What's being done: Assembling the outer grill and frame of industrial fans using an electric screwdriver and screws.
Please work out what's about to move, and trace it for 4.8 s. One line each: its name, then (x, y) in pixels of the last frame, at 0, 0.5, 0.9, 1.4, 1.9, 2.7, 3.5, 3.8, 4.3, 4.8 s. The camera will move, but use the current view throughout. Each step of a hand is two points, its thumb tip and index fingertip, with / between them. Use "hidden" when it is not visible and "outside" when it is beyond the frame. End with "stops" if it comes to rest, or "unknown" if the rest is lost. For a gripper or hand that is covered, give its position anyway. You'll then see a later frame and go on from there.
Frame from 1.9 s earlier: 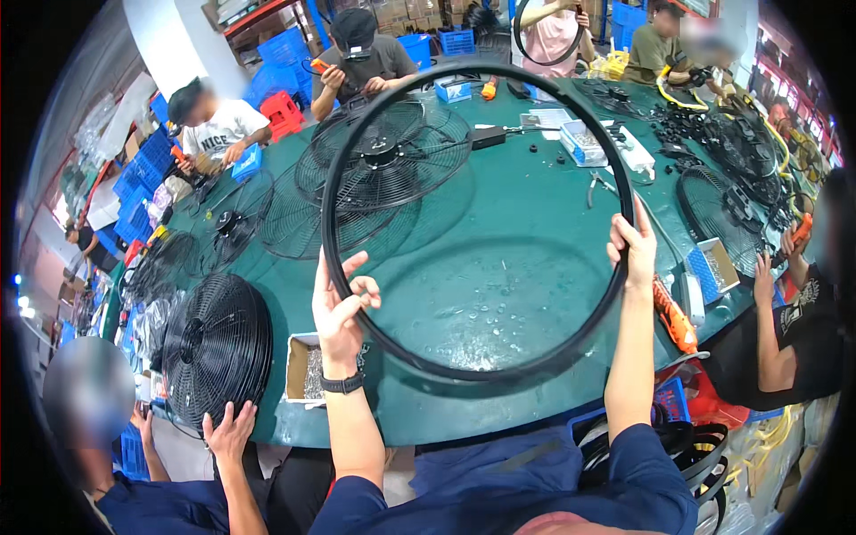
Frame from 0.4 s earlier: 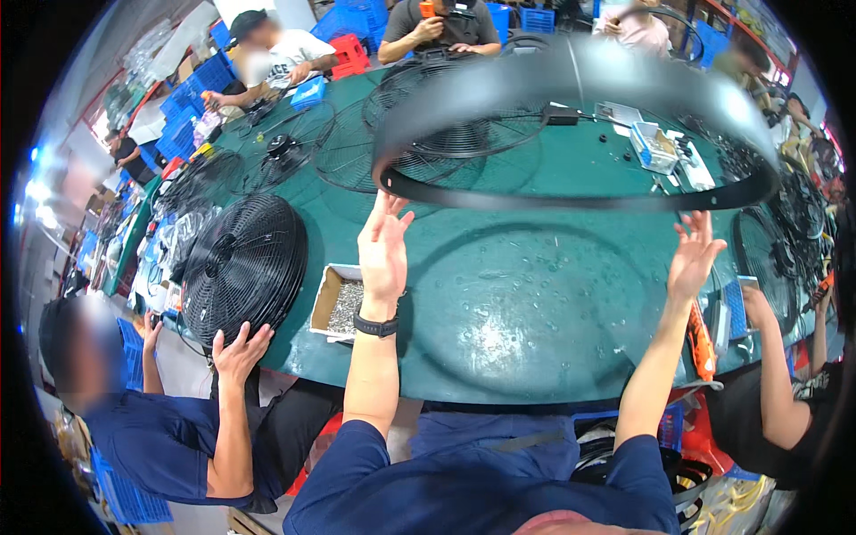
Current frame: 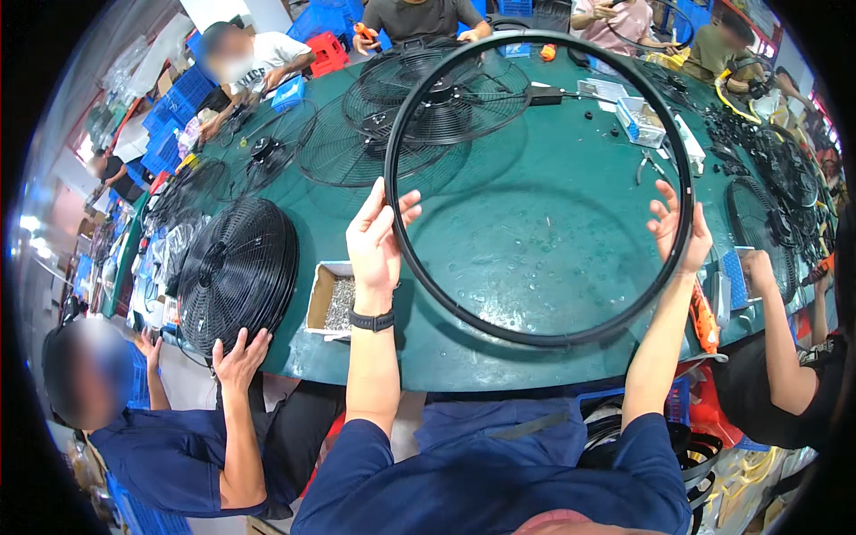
black fan frame ring: (539, 187) (523, 171) (521, 178) (521, 189) (516, 181) (464, 78) (449, 90) (460, 91) (471, 104) (503, 150)
black fan grill with motor: hidden hidden (368, 89) (368, 89) (368, 89) (368, 89) (542, 31) (627, 79) (636, 94) (638, 97)
left hand: (379, 205)/(388, 179) (364, 210)/(373, 188) (361, 209)/(370, 191) (364, 208)/(373, 190) (366, 210)/(372, 191) (330, 214)/(320, 201) (315, 224)/(315, 209) (323, 221)/(322, 206) (336, 216)/(336, 203) (345, 212)/(364, 190)
right hand: (703, 204)/(678, 170) (698, 203)/(685, 174) (690, 205)/(678, 178) (686, 201)/(673, 177) (684, 201)/(671, 177) (515, 100)/(495, 93) (617, 82)/(602, 74) (660, 111)/(644, 107) (658, 124)/(653, 128) (697, 194)/(676, 162)

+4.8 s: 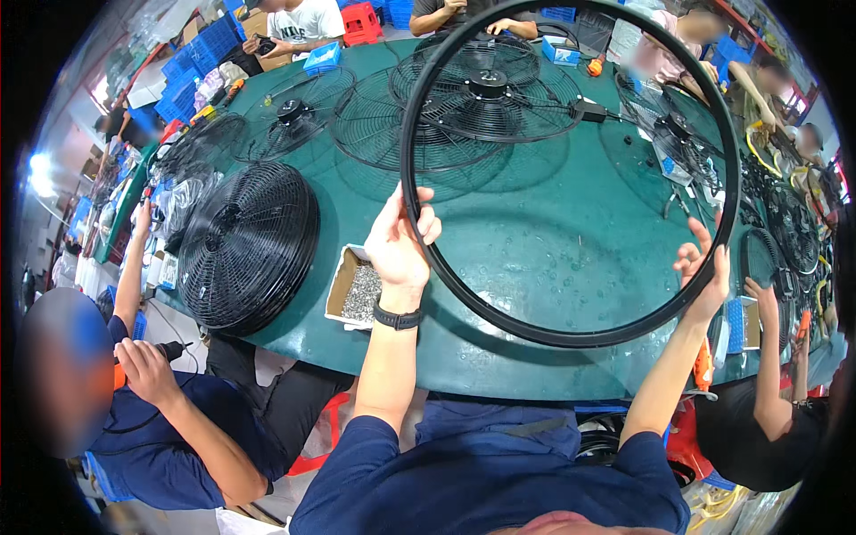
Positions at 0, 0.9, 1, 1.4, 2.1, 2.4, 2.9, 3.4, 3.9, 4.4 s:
black fan frame ring: (571, 171) (631, 226) (630, 224) (615, 229) (609, 243) (605, 237) (608, 254) (605, 242) (644, 236) (708, 242)
left hand: (395, 200)/(418, 180) (439, 205)/(442, 173) (441, 206)/(442, 174) (436, 208)/(444, 177) (427, 201)/(443, 175) unknown
right hand: (728, 250)/(714, 215) (740, 318)/(740, 287) (740, 317)/(741, 287) (742, 320)/(746, 291) (752, 331)/(757, 298) (753, 333)/(757, 297) (753, 334)/(758, 299) (754, 333)/(758, 298) (754, 337)/(759, 306) (680, 358)/(721, 323)

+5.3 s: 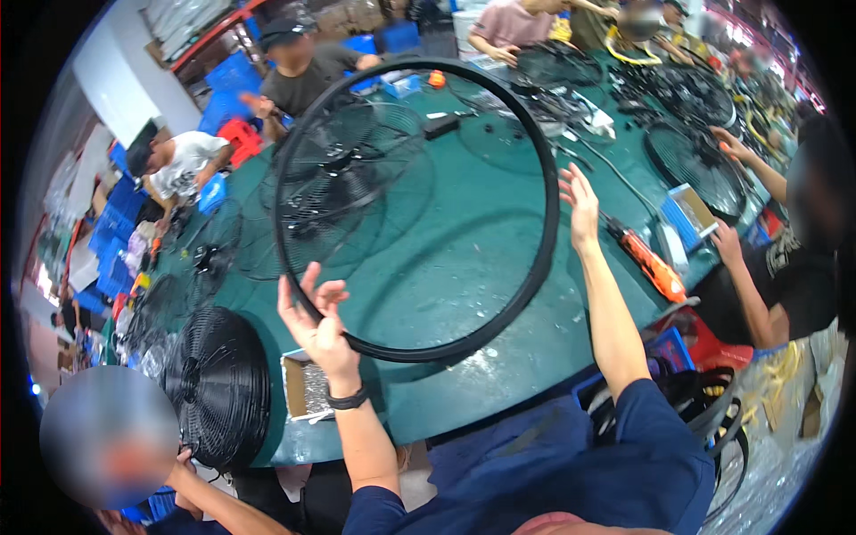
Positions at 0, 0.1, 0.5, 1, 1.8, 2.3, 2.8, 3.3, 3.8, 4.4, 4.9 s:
black fan frame ring: (416, 210) (419, 206) (442, 225) (451, 232) (511, 272) (482, 289) (469, 291) (474, 291) (480, 292) (468, 301) (468, 301)
black fan grill with motor: (341, 158) (341, 158) (341, 158) (341, 158) (341, 158) (341, 158) (338, 173) (434, 150) (499, 220) (373, 286) (376, 284)
left hand: (336, 314)/(285, 275) (336, 315)/(286, 274) (308, 304)/(302, 270) (303, 300)/(311, 267) (404, 298)/(398, 286) (391, 322)/(382, 316) (396, 318)/(386, 308) (394, 316)/(389, 310) (390, 320)/(385, 311) (273, 322)/(308, 256) (277, 331)/(316, 258)
right hand: (573, 178)/(569, 164) (575, 180)/(564, 166) (610, 185)/(590, 162) (621, 183)/(601, 160) (617, 205)/(612, 205) (530, 197)/(535, 184) (390, 148)/(394, 152) (552, 44)/(550, 43) (559, 42)/(571, 37) (462, 265)/(464, 245) (434, 264)/(422, 182)

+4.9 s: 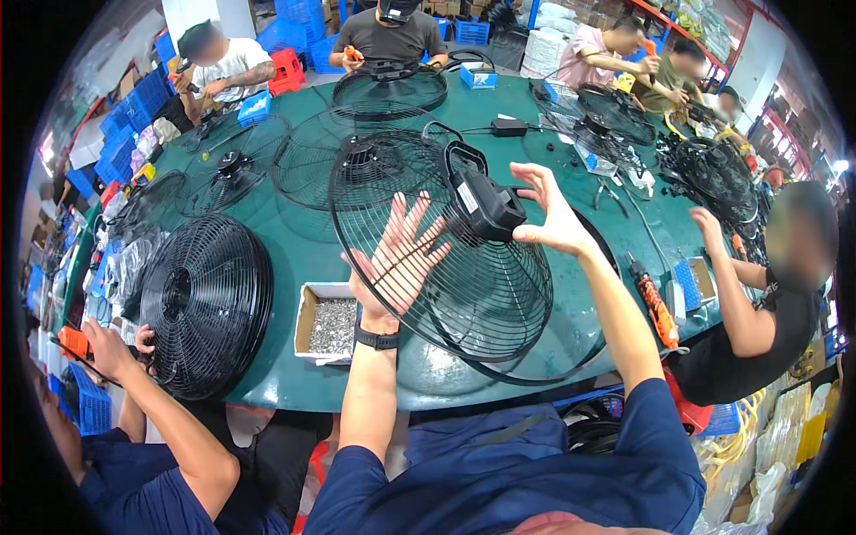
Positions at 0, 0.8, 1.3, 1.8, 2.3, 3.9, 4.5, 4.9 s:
black fan frame ring: (515, 288) (515, 288) (515, 288) (523, 289) (525, 291) (533, 292) (518, 301) (504, 297)
black fan grill with motor: (448, 241) (532, 263) (518, 277) (525, 281) (525, 285) (516, 288) (511, 294) (506, 289)
left hand: (341, 251)/(401, 195) (357, 227)/(399, 212) (380, 227)/(408, 223) (443, 246)/(428, 237) (446, 256)/(423, 238) (431, 250)/(417, 236) (426, 257)/(405, 242) (427, 325)/(399, 300)
right hand: (514, 240)/(518, 168) (579, 266)/(557, 205) (553, 283)/(533, 230) (607, 231)/(607, 213) (613, 255)/(609, 239) (609, 257)/(605, 241) (606, 256)/(600, 240) (604, 255)/(598, 239)

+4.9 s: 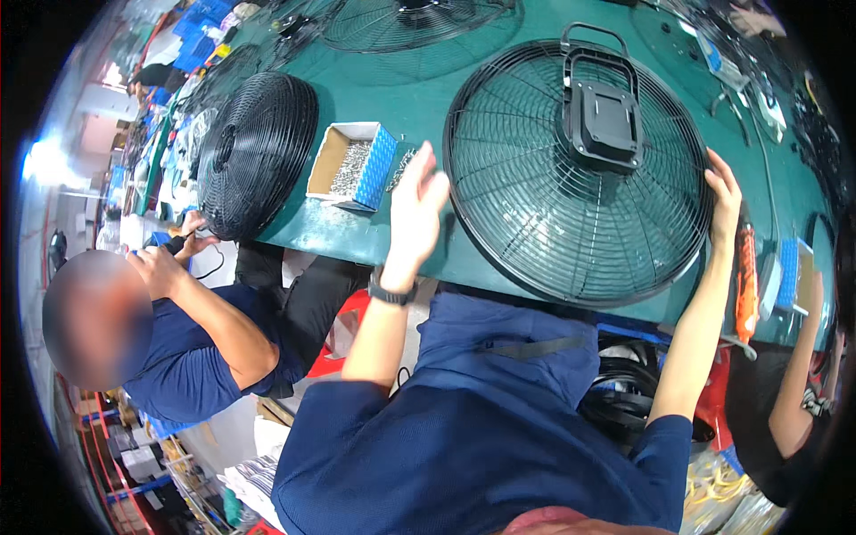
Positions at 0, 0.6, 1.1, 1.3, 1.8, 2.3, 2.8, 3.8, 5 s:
left hand: (449, 179)/(428, 147) (494, 264)/(460, 199) (497, 267)/(458, 199) (497, 266)/(458, 200) (494, 267)/(456, 202) (484, 261)/(453, 201) (480, 257)/(450, 198) (482, 259)/(450, 197) (633, 312)/(644, 279)

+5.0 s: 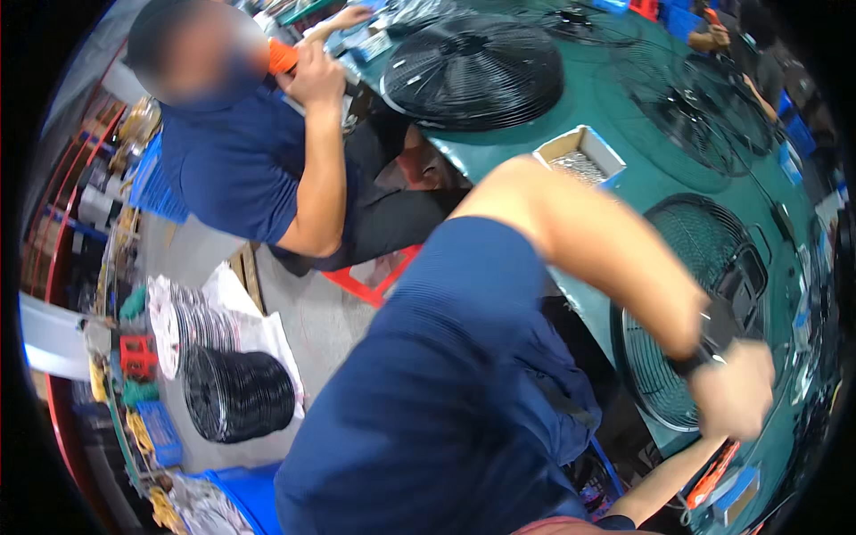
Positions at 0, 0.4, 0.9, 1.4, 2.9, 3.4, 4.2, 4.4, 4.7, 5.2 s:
handful of silver screws: hidden hidden hidden (582, 176) (606, 187) hidden hidden hidden hidden (593, 201)
left hand: (707, 420)/(722, 405) (722, 430)/(732, 420) (731, 397)/(738, 389) (581, 193)/(591, 182) (608, 182)/(617, 178) (592, 206)/(620, 209) (594, 223)/(618, 209) (594, 215)/(612, 200) (579, 218)/(605, 203) (561, 181)/(573, 170)

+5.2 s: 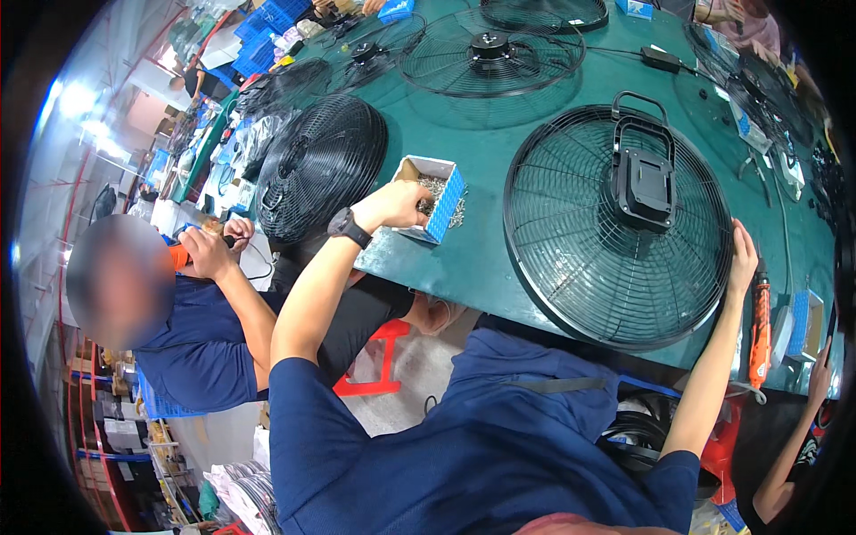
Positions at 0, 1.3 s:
handful of silver screws: (425, 205) (399, 186)
left hand: (422, 216)/(427, 198) (400, 173)/(408, 181)

